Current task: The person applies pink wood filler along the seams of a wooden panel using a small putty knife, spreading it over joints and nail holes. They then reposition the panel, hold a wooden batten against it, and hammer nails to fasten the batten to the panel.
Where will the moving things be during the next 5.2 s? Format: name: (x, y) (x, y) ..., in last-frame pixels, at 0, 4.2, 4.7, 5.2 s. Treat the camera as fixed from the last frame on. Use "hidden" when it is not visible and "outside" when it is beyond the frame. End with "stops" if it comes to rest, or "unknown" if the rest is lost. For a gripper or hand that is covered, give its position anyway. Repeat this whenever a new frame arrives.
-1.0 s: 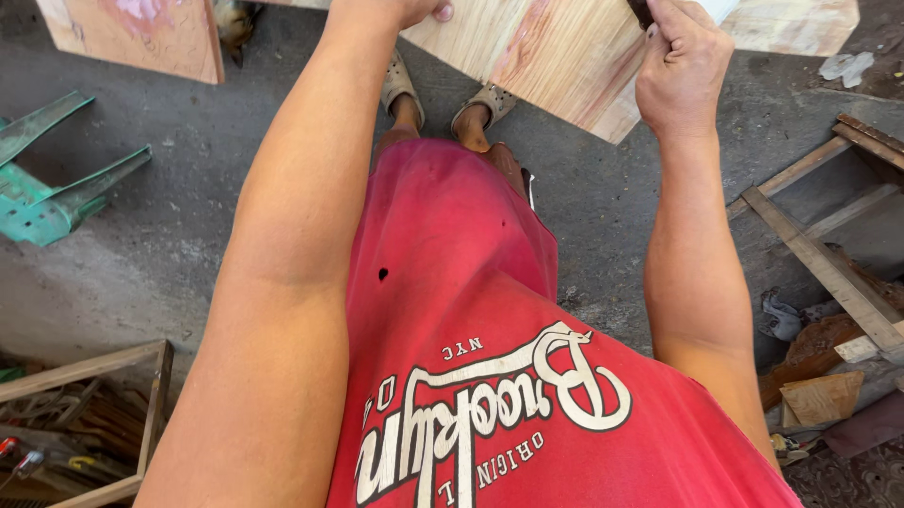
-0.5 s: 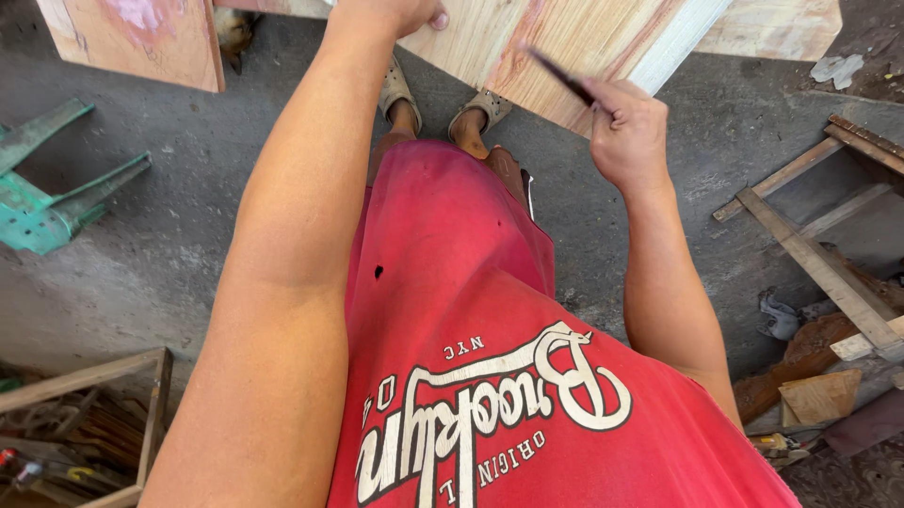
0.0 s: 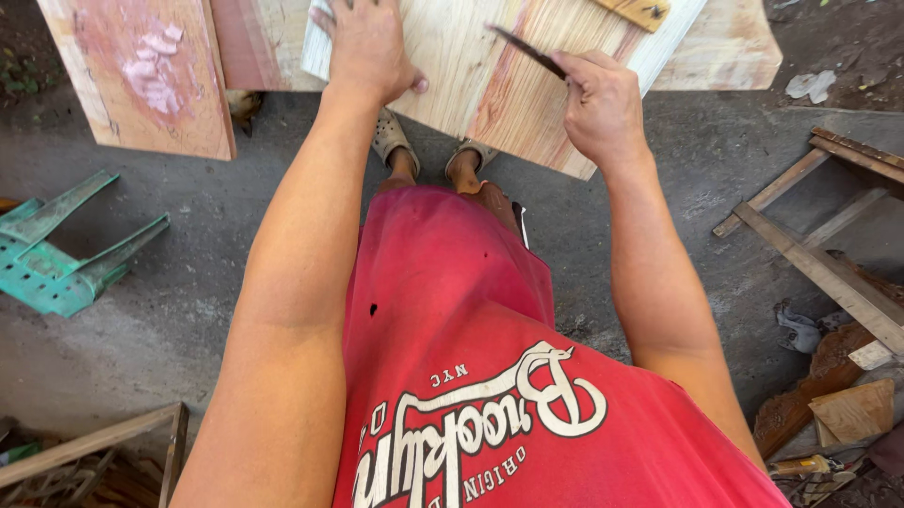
small putty knife: (533, 52) hidden outside outside

